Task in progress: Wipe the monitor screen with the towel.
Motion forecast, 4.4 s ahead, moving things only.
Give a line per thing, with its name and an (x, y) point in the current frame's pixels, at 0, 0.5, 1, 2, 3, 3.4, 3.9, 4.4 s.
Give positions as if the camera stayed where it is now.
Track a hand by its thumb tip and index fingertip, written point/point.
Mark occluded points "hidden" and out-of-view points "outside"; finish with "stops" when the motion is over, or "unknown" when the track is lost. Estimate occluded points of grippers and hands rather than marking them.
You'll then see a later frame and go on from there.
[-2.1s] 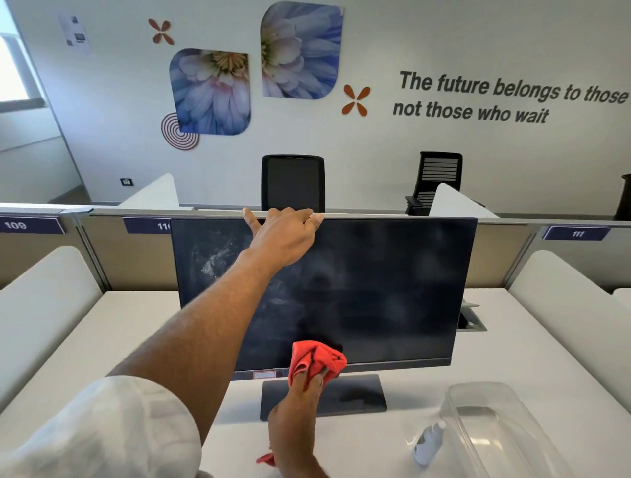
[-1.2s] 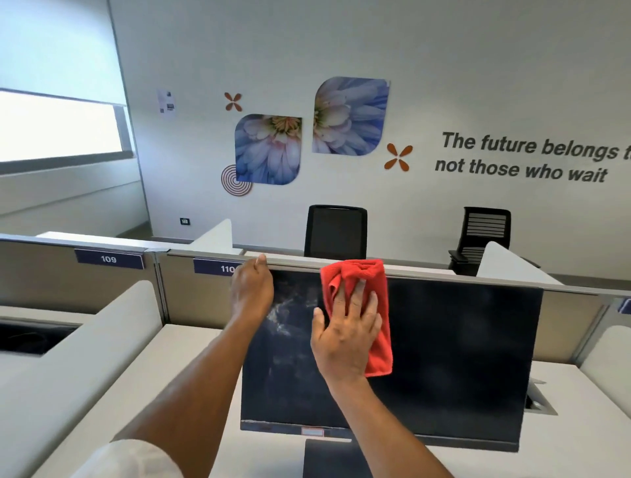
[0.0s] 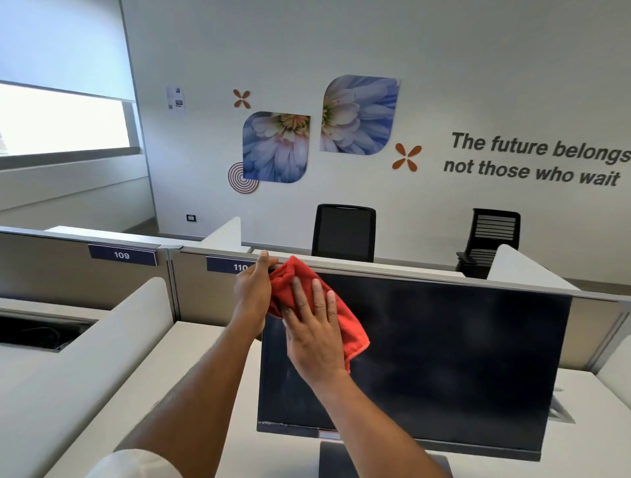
red towel: (315, 307) (348, 297) (302, 309) (314, 378) (297, 374) (305, 387) (308, 345) (299, 421)
left hand: (266, 251)/(283, 263) (261, 247)/(282, 262) (262, 240)/(283, 260) (270, 259)/(282, 266) (265, 283)/(276, 293) (266, 288)/(278, 297) (263, 300)/(272, 315) (264, 302)/(273, 313)
right hand: (290, 321)/(283, 291) (330, 291)/(340, 269) (273, 335)/(268, 300) (302, 406)/(286, 382) (278, 397)/(263, 371) (291, 406)/(274, 386) (285, 367)/(271, 342) (282, 448)/(266, 419)

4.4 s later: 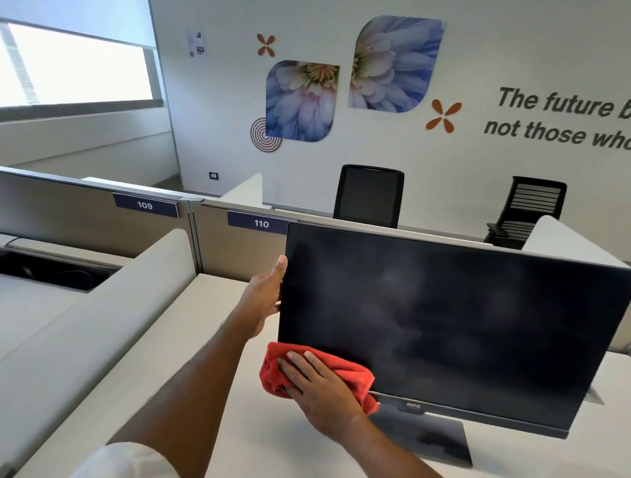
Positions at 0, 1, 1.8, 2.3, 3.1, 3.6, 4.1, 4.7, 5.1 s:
red towel: (315, 376) (372, 363) (418, 338) (397, 405) (386, 400) (312, 379) (346, 396) (329, 393) (366, 403)
left hand: (285, 258)/(293, 270) (284, 253)/(286, 271) (282, 256)/(285, 275) (284, 257)/(287, 273) (286, 264)/(289, 276) (281, 282)/(284, 297) stops
right hand: (298, 399)/(283, 371) (362, 385)/(339, 357) (407, 352)/(398, 317) (387, 437)/(369, 392) (376, 423)/(357, 386) (293, 402)/(279, 374) (325, 420)/(312, 401) (310, 415)/(294, 390) (346, 426)/(330, 396)

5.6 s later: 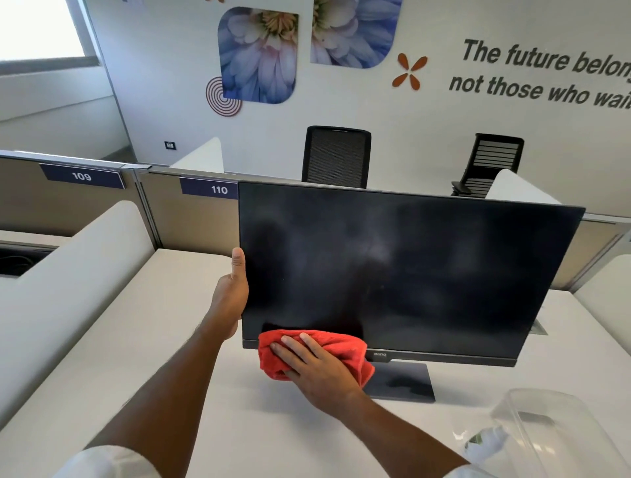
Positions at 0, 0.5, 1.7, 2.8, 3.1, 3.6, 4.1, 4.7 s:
red towel: (315, 357) (372, 363) (390, 368) (401, 370) (421, 375) (487, 373) (415, 370) (463, 367)
left hand: (238, 248)/(249, 270) (238, 248)/(245, 270) (237, 264)/(245, 285) (277, 339)/(300, 336) (277, 340)/(296, 338) (278, 337)/(295, 332) stops
right hand: (296, 382)/(281, 359) (353, 385)/(336, 354) (374, 388)/(356, 364) (385, 383)/(368, 362) (415, 387)/(403, 356) (487, 358)/(498, 358) (398, 374)/(411, 353) (454, 361)/(466, 350)

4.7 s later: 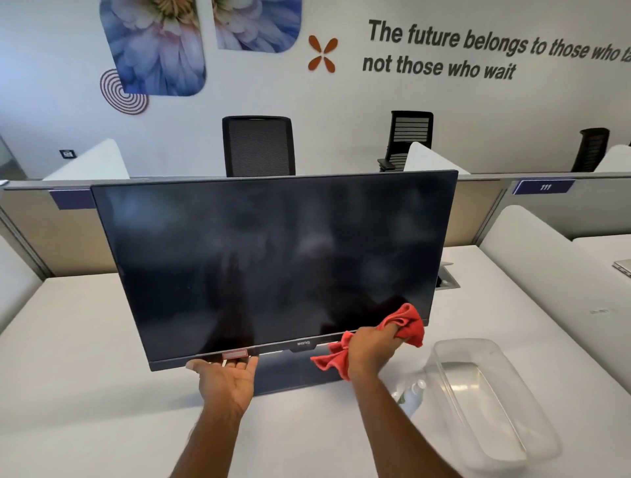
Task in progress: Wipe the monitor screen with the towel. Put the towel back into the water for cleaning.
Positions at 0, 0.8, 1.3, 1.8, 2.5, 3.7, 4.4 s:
red towel: (383, 335) (299, 398) (305, 421) (321, 427) (409, 383) (506, 408) (484, 389)
left hand: (195, 352)/(218, 338) (211, 354)/(246, 354) (302, 382)/(302, 377) (323, 425)/(308, 384) (392, 369)/(379, 338) (492, 400)/(487, 395) (487, 390)/(462, 367)
right hand: (374, 331)/(385, 319) (316, 357)/(313, 347) (306, 384)/(309, 366) (318, 412)/(321, 377) (404, 363)/(396, 334) (503, 404)/(485, 396) (469, 387)/(468, 387)

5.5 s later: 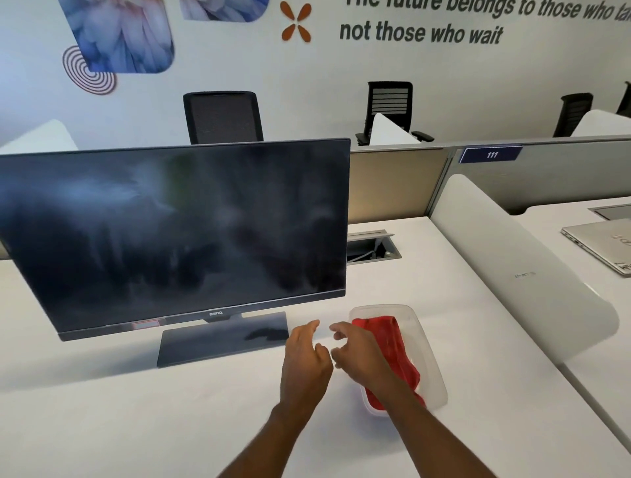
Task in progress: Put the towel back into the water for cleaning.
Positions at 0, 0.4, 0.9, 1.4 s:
small white spray bottle: (323, 355) (325, 351) (400, 302) (414, 331)
left hand: (323, 342)/(316, 321) (318, 336)/(324, 342) (396, 278)/(403, 295) (409, 324)/(418, 334)
right hand: (327, 350)/(329, 324) (327, 354)/(325, 349) (395, 289)/(392, 293) (414, 329)/(413, 335)

